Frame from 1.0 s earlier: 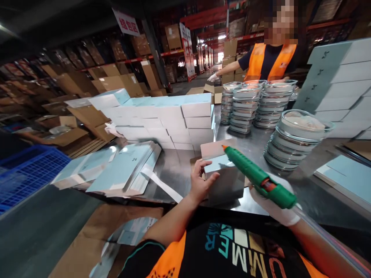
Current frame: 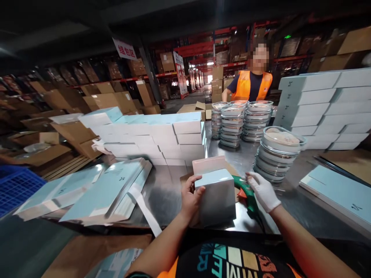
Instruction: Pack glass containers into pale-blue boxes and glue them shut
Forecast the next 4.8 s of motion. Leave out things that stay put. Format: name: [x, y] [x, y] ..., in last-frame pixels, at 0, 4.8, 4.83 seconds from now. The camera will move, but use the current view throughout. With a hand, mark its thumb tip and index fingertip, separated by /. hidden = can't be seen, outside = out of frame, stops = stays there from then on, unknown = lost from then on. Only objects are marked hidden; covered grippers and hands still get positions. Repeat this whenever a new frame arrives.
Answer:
pale-blue cardboard box: [215, 195] [116, 118] [116, 118]
pale-blue cardboard box: [101, 191] [208, 184] [210, 175]
left hand: [203, 186]/[200, 179] [205, 191]/[183, 165] [206, 194]/[183, 166]
right hand: [245, 174]/[242, 176] [229, 193]/[214, 168] [229, 192]/[216, 166]

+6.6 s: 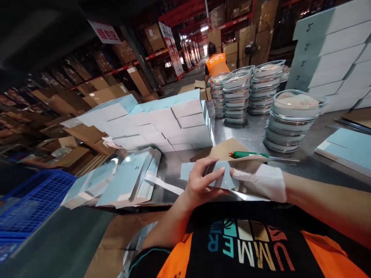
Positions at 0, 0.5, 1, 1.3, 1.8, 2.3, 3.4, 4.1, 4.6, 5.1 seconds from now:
pale-blue cardboard box: [217, 176] [234, 174] [228, 162] [225, 162] [217, 166] [220, 165] [222, 173] [222, 172] [189, 135] [216, 149]
round lidded glass container: [297, 103] [297, 103] [297, 103] [297, 103] [297, 103] [297, 103] [297, 103] [297, 103] [297, 103] [294, 96]
green hot glue gun: [248, 155] hidden hidden hidden [254, 158] [272, 162] [253, 165] stops
left hand: [229, 191]/[225, 168] [221, 191]/[212, 171] [226, 187]/[219, 168] [224, 185]/[213, 163] [202, 162]/[195, 151] [215, 161]/[208, 151] [210, 164]/[206, 153] [216, 175]/[215, 167] [169, 148]/[146, 135] [207, 168]/[188, 153]

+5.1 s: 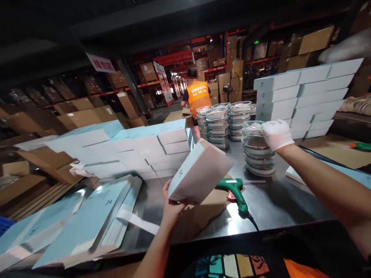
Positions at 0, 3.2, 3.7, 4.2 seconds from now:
pale-blue cardboard box: [198, 175] [203, 196] [204, 197] [200, 198]
left hand: [189, 197]/[169, 180] [197, 194]/[188, 186] [198, 195]/[189, 187] [188, 193]/[184, 184]
right hand: [258, 131]/[262, 135] [227, 197]/[227, 196] unknown

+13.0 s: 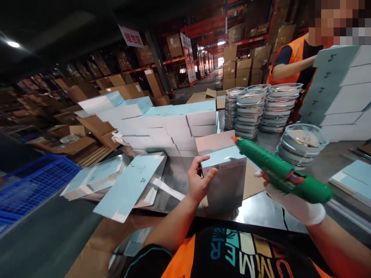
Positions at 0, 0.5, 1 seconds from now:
green hot glue gun: [281, 173] [266, 179] [253, 184]
left hand: [216, 167]/[209, 158] [223, 173]/[214, 162] [211, 166]/[209, 159]

